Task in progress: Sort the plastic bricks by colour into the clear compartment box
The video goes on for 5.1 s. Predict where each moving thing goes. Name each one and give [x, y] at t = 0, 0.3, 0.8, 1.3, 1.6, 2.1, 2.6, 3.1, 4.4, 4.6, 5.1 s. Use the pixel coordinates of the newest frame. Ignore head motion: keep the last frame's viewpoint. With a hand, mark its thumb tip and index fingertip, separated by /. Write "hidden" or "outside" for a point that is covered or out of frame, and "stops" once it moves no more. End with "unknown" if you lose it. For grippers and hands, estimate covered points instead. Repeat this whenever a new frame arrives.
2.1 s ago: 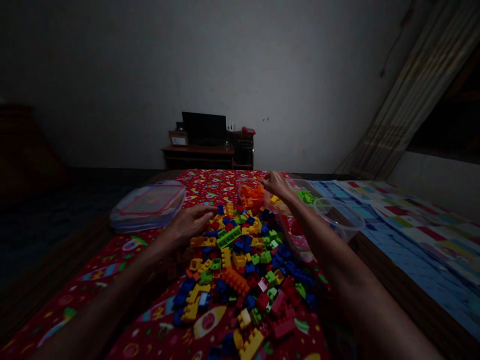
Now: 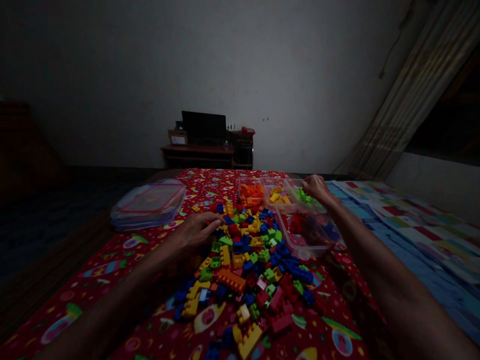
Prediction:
long orange brick: [232, 281] [232, 281] [232, 281] [232, 281] [232, 281] [233, 253] [236, 226] [250, 189] hidden hidden hidden
left hand: [223, 223]/[225, 227] [212, 218]/[216, 220] [206, 242]/[207, 234] [202, 240]/[213, 232] [216, 256]/[218, 257] [229, 256]/[224, 259] [232, 226]/[232, 223] [216, 218]/[219, 219] [215, 235]/[220, 234] [213, 235]/[218, 233] [224, 263]/[223, 251]
right hand: [306, 184]/[306, 189] [266, 200]/[265, 207] [223, 211]/[221, 209] [235, 214]/[228, 207] [256, 220]/[245, 217] [255, 235]/[251, 237] [244, 232]/[242, 233] [250, 181]/[255, 191] [275, 184]/[281, 196] [257, 209]/[260, 218] [255, 235]/[252, 233]

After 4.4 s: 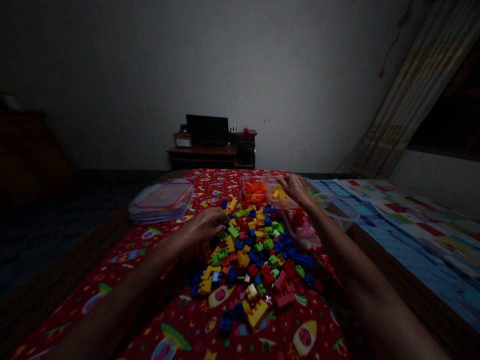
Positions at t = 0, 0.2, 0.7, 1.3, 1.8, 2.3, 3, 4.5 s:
yellow brick: [230, 244] [230, 244] [232, 242] [242, 222] [245, 227] [246, 230] hidden hidden
left hand: [223, 226]/[227, 225] [222, 226]/[225, 224] [232, 251]/[230, 241] [243, 230]/[244, 220] [223, 206]/[226, 205] [236, 207]/[238, 207] [248, 214]/[252, 200] [248, 227]/[255, 216]
right hand: [277, 180]/[282, 191] [261, 203]/[263, 211] [259, 226]/[256, 225] [247, 227]/[244, 221] [253, 225]/[247, 222] [257, 216]/[254, 221] [255, 218]/[249, 213] [255, 202]/[252, 202]

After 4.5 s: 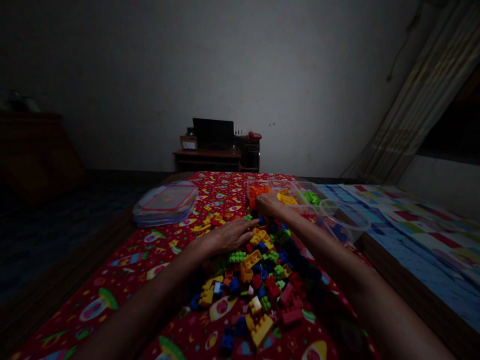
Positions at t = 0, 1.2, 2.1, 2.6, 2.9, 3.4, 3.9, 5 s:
left hand: [254, 234]/[261, 222] [236, 224]/[238, 219] [255, 226]/[259, 223] [300, 328]/[305, 311] [288, 299]/[293, 291] [256, 230]/[262, 224] [308, 280]/[309, 278] [249, 219]/[249, 216]
right hand: [261, 208]/[258, 208] [291, 208]/[291, 215] [276, 224]/[260, 210] [284, 217]/[272, 209] [281, 225]/[271, 222] [287, 218]/[275, 212] [290, 204]/[282, 205] [339, 197]/[339, 195]

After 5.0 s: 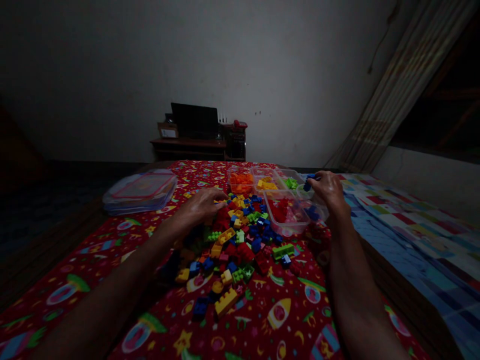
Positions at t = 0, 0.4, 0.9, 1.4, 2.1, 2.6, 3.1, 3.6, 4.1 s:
red brick: hidden hidden hidden hidden [225, 208] [240, 194] hidden hidden hidden
left hand: [226, 203]/[227, 201] [229, 208]/[233, 206] [223, 217]/[232, 212] [224, 205]/[228, 200] [232, 190]/[225, 205] [227, 191]/[229, 195] [231, 203]/[228, 203] [231, 208]/[230, 206] [230, 207]/[229, 210]
right hand: [311, 180]/[312, 179] [279, 184]/[274, 184] [248, 215]/[242, 213] [245, 209]/[240, 205] [222, 216]/[223, 202] [239, 203]/[240, 198] [279, 194]/[277, 188] [263, 202]/[253, 196] [251, 202]/[248, 201]

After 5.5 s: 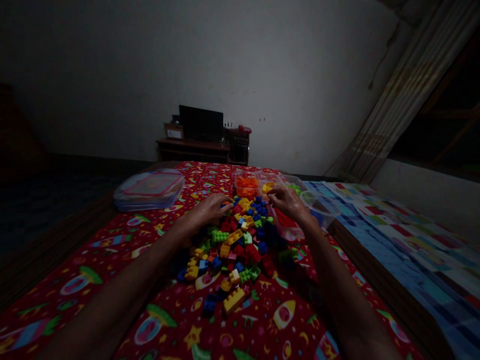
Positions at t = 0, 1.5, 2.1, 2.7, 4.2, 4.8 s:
red brick: hidden [234, 214] [270, 197] hidden hidden hidden
small yellow brick: hidden hidden hidden hidden [236, 218] [248, 209]
left hand: [232, 205]/[231, 206] [238, 227]/[239, 208] [227, 240]/[226, 233] [233, 212]/[229, 217] [233, 222]/[235, 215] [215, 242]/[215, 235]
right hand: [271, 197]/[265, 199] [242, 224]/[239, 223] [274, 198]/[273, 198] [240, 218]/[246, 222] [241, 224]/[240, 219] [253, 214]/[254, 218]

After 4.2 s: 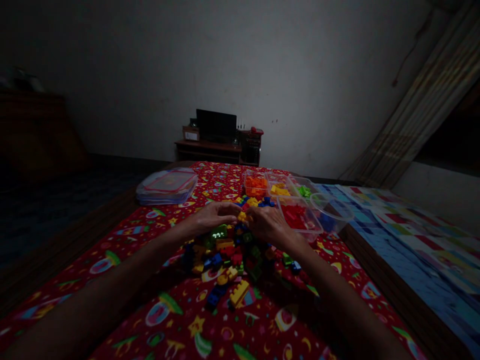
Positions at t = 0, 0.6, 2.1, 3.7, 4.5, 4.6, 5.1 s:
small yellow brick: [242, 216] [254, 208] hidden hidden hidden hidden hidden
left hand: [239, 219]/[242, 213] [222, 238]/[223, 232] [217, 207]/[222, 208] [234, 205]/[232, 211] [246, 242]/[252, 235] [243, 236]/[249, 230] [232, 223]/[238, 215]
right hand: [247, 222]/[246, 218] [260, 213]/[261, 217] [220, 229]/[222, 216] [259, 205]/[257, 201] [284, 207]/[280, 210] unknown

